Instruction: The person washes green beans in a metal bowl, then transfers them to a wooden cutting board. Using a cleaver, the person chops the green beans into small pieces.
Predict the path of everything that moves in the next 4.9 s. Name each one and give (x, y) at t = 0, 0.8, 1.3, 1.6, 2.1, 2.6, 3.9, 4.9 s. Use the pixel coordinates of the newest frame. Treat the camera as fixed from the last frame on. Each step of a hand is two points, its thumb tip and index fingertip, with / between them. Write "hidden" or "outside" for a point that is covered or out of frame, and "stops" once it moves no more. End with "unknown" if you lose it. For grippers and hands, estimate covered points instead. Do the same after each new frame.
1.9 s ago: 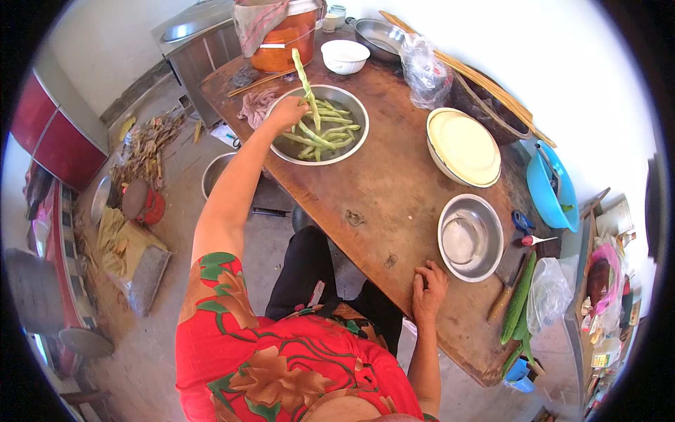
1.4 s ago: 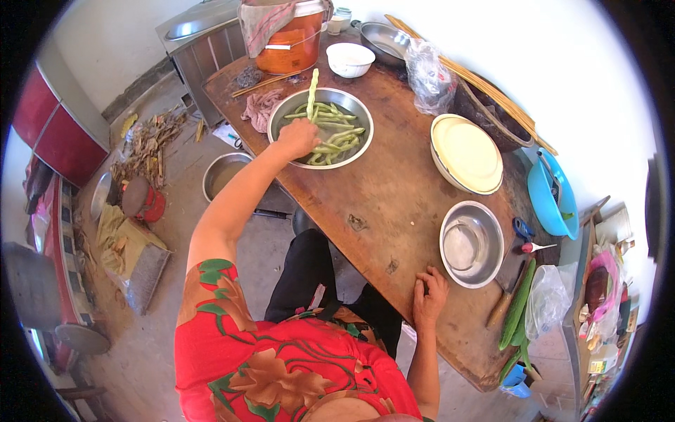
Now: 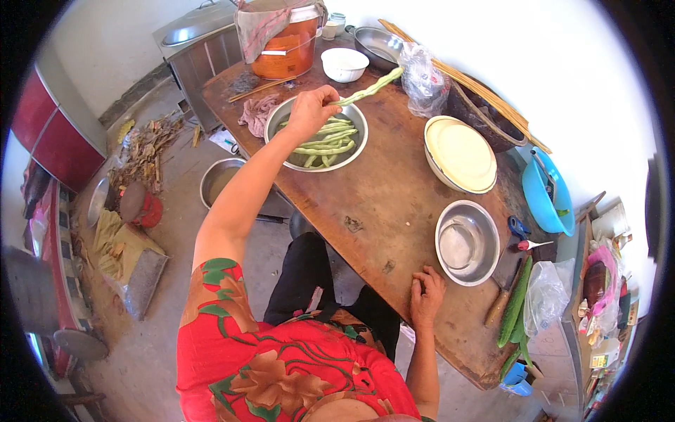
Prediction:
long pale green bean: (367, 91) (280, 134) (278, 135) (276, 134) (287, 126) (288, 124) hidden hidden
left hand: (339, 110)/(334, 102) (307, 146)/(305, 122) (316, 145)/(316, 133) (287, 137)/(288, 138) (301, 135)/(304, 130) (311, 121)/(304, 117) (318, 109)/(319, 108) (333, 172)/(323, 132)
right hand: (417, 281)/(418, 276) (418, 282)/(419, 276) (418, 283)/(418, 278) (416, 282)/(417, 275) (331, 139)/(325, 120) (321, 124)/(319, 114) (336, 98)/(332, 93) (395, 220)/(404, 192)

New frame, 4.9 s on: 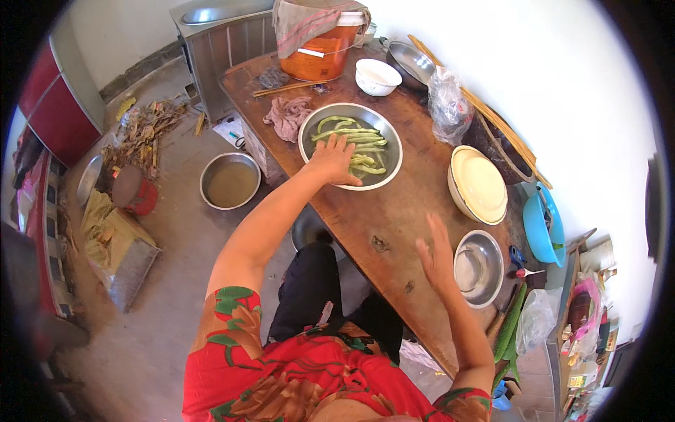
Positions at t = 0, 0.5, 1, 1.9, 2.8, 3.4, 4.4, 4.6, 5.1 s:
bunch of green beans: (351, 146) (350, 141) (348, 142) (349, 150) (353, 143) (338, 147) (355, 149) (349, 143) (331, 150)
left hand: (357, 186)/(350, 144) (343, 156)/(345, 145) (340, 169)/(350, 121) (349, 175)/(341, 137) (369, 155)/(347, 123) (342, 156)/(326, 123) (372, 156)/(346, 120) (359, 161)/(345, 121) (337, 153)/(335, 122)
right hand: (417, 243)/(428, 217) (397, 288)/(414, 266) (392, 289)/(410, 268) unknown

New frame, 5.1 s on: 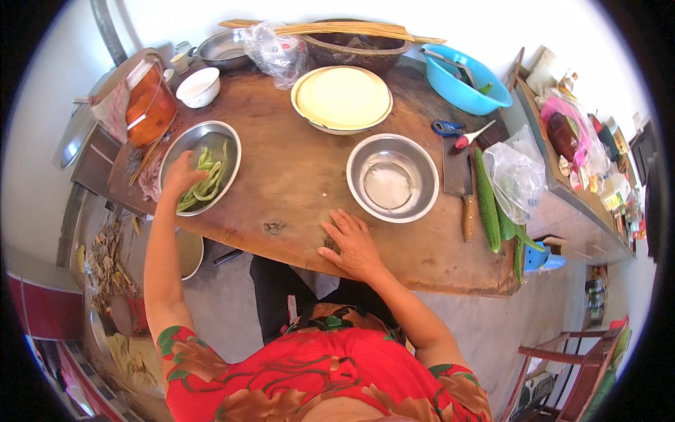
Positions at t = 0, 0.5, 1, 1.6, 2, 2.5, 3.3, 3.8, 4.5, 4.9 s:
bunch of green beans: (202, 178) (211, 167) (210, 175) (205, 165) (209, 171) (203, 162) (214, 169) (220, 164) (209, 170) (209, 162)
left hand: (206, 177)/(191, 154) (217, 179)/(199, 154) (220, 166)/(199, 152) (212, 168)/(204, 150) (218, 184)/(195, 153) (208, 168)/(206, 151) (222, 173)/(211, 155) (233, 182)/(206, 159) (215, 172)/(193, 157) (214, 172)/(193, 155)

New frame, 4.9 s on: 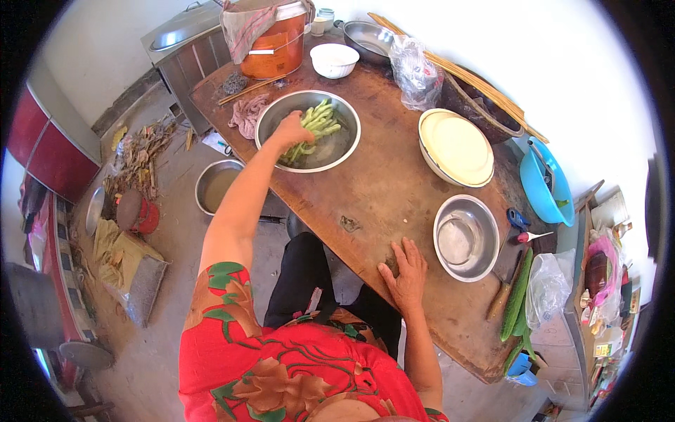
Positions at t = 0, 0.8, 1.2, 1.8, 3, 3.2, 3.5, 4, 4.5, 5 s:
bunch of green beans: (311, 129) (315, 127) (309, 133) (312, 135) (319, 131) (320, 121) (326, 123) (326, 130) (313, 132) (317, 122)
left hand: (312, 141)/(298, 113) (314, 148)/(302, 126) (307, 126)/(299, 105) (321, 131)/(317, 119) (315, 164)/(303, 124) (305, 149)/(302, 125) (310, 146)/(312, 120) (323, 146)/(323, 123) (308, 152)/(303, 123) (306, 136)/(310, 115)

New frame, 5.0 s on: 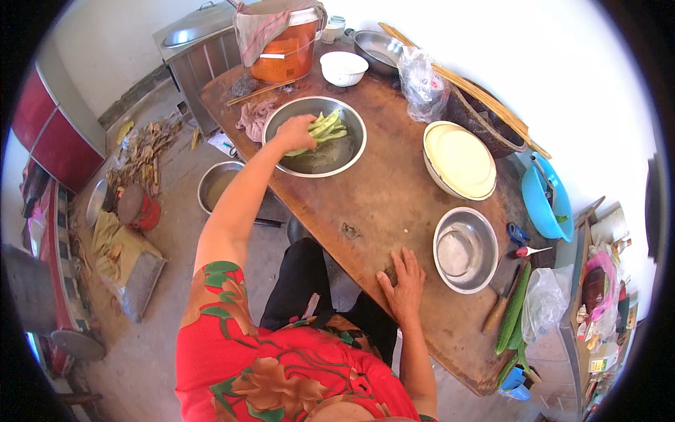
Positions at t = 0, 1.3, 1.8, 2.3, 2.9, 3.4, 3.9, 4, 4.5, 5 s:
bunch of green beans: (322, 130) (323, 137) (333, 139) (331, 144) (330, 143) (315, 135) (318, 135) (315, 131) (335, 139) (309, 136)
left hand: (311, 144)/(316, 122) (308, 159)/(304, 137) (334, 141)/(326, 119) (339, 147)/(341, 132) (327, 165)/(321, 133) (316, 148)/(310, 119) (312, 156)/(308, 135) (316, 146)/(312, 130) (344, 155)/(327, 124) (311, 153)/(304, 115)

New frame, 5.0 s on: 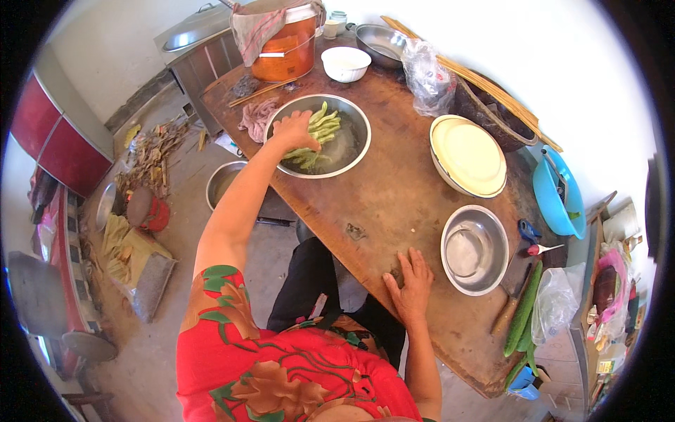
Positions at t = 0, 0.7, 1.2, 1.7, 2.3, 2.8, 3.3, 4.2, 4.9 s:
bunch of green beans: (314, 134) (320, 122) (332, 135) (308, 137) (320, 136) (315, 103) (374, 139) (386, 212) (386, 212)
small handful of green beans: hidden hidden hidden hidden hidden (310, 147) (310, 147) (324, 139) (335, 111)
left hand: (316, 151)/(309, 113) (321, 131)/(318, 106) (329, 154)/(328, 126) (308, 147)/(303, 121) (311, 149)/(313, 128) (311, 120)/(309, 91) (363, 157)/(373, 125) (327, 146)/(317, 119) (330, 121)/(324, 114)

